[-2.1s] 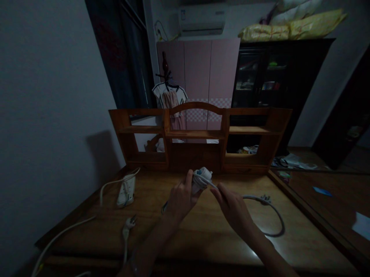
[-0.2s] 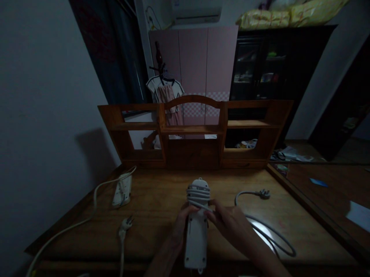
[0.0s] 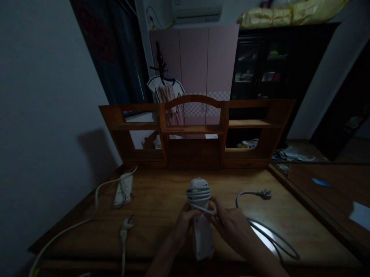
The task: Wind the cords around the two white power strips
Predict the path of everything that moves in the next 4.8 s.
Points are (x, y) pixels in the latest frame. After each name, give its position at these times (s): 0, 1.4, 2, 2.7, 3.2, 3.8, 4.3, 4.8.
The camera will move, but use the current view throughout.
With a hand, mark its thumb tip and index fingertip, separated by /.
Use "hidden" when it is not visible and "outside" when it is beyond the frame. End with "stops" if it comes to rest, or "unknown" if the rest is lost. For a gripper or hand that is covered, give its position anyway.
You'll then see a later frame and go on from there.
white power strip with grey cord: (201, 218) (196, 223) (195, 232) (196, 234) (195, 235) (196, 243) (209, 267) (208, 263)
left hand: (202, 211)/(206, 204) (191, 214)/(191, 209) (184, 211)/(200, 218) (187, 205)/(203, 222) (189, 209)/(208, 228) (193, 228)/(208, 238) unknown
right hand: (210, 217)/(209, 199) (207, 217)/(202, 202) (205, 216)/(200, 214) (207, 213)/(209, 218) (211, 219)/(214, 230) (214, 239)/(219, 241) (219, 248)/(220, 242) (213, 227)/(212, 226)

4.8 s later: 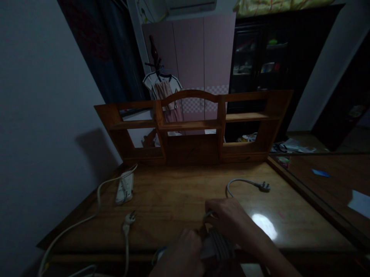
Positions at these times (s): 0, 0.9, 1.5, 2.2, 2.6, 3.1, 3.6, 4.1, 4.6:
white power strip with grey cord: (205, 252) (192, 220) (193, 225) (219, 261) (217, 259) (212, 228) (208, 211) (200, 212) (197, 219)
right hand: (210, 219)/(210, 218) (208, 208)/(203, 207) (210, 206)/(212, 214) (227, 249)/(226, 245) (214, 224)/(215, 221) (213, 210)/(215, 212) (214, 210)/(209, 207) (220, 208)/(218, 190) (221, 205)/(228, 216)

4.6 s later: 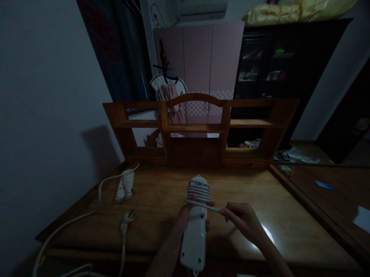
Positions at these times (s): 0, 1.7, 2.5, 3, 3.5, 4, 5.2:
white power strip with grey cord: (196, 223) (221, 257) (213, 230) (205, 218) (205, 217) (207, 217) (206, 230)
right hand: (222, 211)/(228, 223) (222, 214)/(224, 219) (224, 219)/(225, 223) (221, 253)/(210, 226) (220, 246)/(210, 226) (223, 249)/(212, 230) (228, 225)/(227, 222)

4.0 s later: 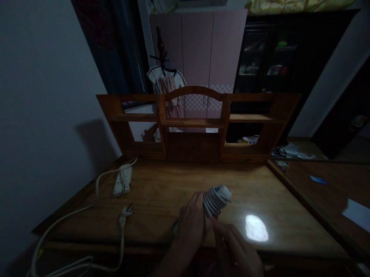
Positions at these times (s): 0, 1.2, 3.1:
white power strip with grey cord: (205, 211) (204, 223) (217, 223)
left hand: (211, 211)/(209, 198) (203, 197)/(219, 214) unknown
right hand: (221, 241)/(210, 224) (226, 218)/(225, 215) (215, 230)/(226, 199)

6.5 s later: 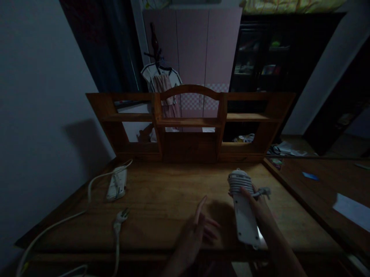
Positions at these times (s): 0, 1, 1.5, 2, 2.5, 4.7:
white power strip with grey cord: (245, 209) (230, 175) (230, 175) (232, 176) (233, 175) (235, 176)
left hand: (196, 209)/(197, 200) (178, 204)/(181, 202) (182, 206)/(187, 209) (184, 209)/(188, 213) (184, 211)/(189, 215) (123, 172)/(110, 174)
right hand: (242, 189)/(241, 183) (227, 163)/(229, 170) (230, 162)/(234, 169) (234, 164)/(235, 166) (240, 163)/(240, 163) (116, 236)/(114, 218)

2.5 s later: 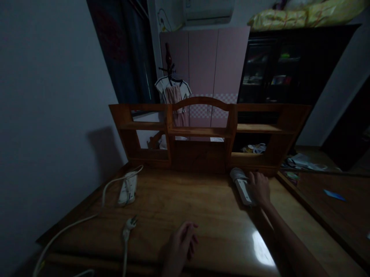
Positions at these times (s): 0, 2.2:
left hand: (193, 224)/(197, 228) (135, 178)/(123, 180)
right hand: (252, 175)/(251, 176) (125, 244)/(125, 224)

